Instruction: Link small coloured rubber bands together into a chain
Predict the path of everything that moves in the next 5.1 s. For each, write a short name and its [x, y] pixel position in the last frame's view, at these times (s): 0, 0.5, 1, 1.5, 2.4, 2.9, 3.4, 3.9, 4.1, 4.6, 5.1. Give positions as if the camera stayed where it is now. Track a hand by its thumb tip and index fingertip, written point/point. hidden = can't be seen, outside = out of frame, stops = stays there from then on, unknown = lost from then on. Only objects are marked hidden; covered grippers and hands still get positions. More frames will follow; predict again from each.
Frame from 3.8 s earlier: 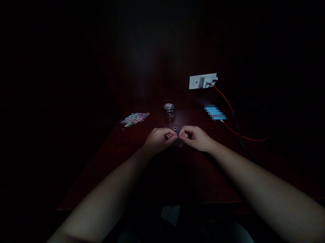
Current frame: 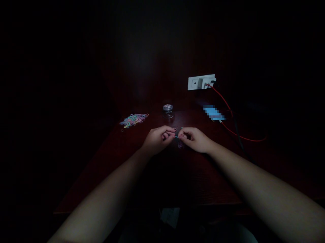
blue rubber band: [177, 137] [176, 136] [178, 137] [177, 137] [176, 136] [174, 136] [173, 135] [175, 137] [174, 137] [143, 141] [149, 142]
left hand: [173, 137]/[175, 131] [174, 136]/[175, 131] [174, 137]/[175, 133] [172, 137]/[175, 132] [173, 136]/[174, 132] [173, 136]/[174, 132] [173, 136]/[174, 133] [174, 137]/[175, 134] [173, 137]/[174, 133] [143, 140]/[142, 137] [147, 141]/[146, 138]

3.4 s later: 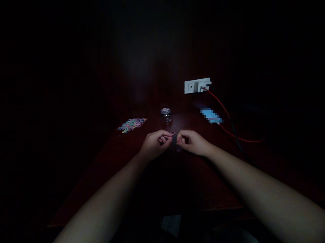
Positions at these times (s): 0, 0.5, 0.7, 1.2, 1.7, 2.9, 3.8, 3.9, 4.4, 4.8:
blue rubber band: [172, 139] [173, 141] [173, 141] [142, 146] [147, 147] [150, 148] hidden hidden hidden hidden
yellow rubber band: [120, 136] [120, 136] [120, 136] [120, 136] [120, 136] [120, 137] [175, 136] [175, 137] stops
left hand: [171, 140]/[172, 136] [172, 141]/[173, 138] [172, 141]/[172, 137] [142, 145]/[140, 142] [146, 146]/[145, 143] [129, 139]/[124, 136] [173, 137]/[174, 135] stops
right hand: [177, 145]/[179, 143] [176, 145]/[178, 145] [177, 144]/[178, 144] [177, 144]/[179, 144] [176, 143]/[178, 143] [181, 137]/[183, 138] [178, 139]/[177, 137] [178, 139]/[177, 138] [178, 139]/[179, 141] [177, 142]/[178, 140]

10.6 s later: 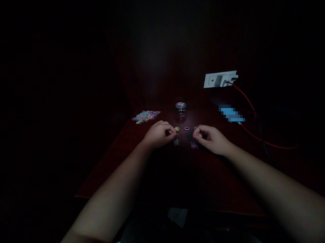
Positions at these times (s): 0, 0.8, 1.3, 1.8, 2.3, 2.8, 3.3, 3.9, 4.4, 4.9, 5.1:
yellow rubber band: [177, 134] [176, 139] [176, 143] [177, 142] [178, 142] [177, 142] [177, 142] [177, 142] [177, 142] hidden hidden
pink rubber band: hidden hidden hidden hidden hidden hidden hidden [149, 118] [164, 119] [191, 131] [191, 133]
left hand: [175, 134]/[176, 134] [174, 141]/[174, 140] [170, 139]/[173, 139] [176, 144]/[179, 140] [178, 145]/[181, 142] [177, 140]/[178, 137] [157, 124]/[156, 121] [150, 120]/[150, 120] [164, 120]/[162, 117] [187, 132]/[186, 129] [189, 134]/[189, 130]

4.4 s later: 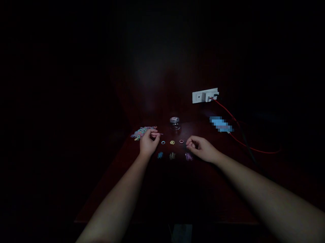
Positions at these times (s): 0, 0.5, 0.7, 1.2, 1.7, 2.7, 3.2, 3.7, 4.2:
pink rubber band: [159, 134] [184, 144] [185, 145] stops
left hand: [159, 135]/[158, 133] [181, 145]/[180, 142] [183, 146]/[183, 143] stops

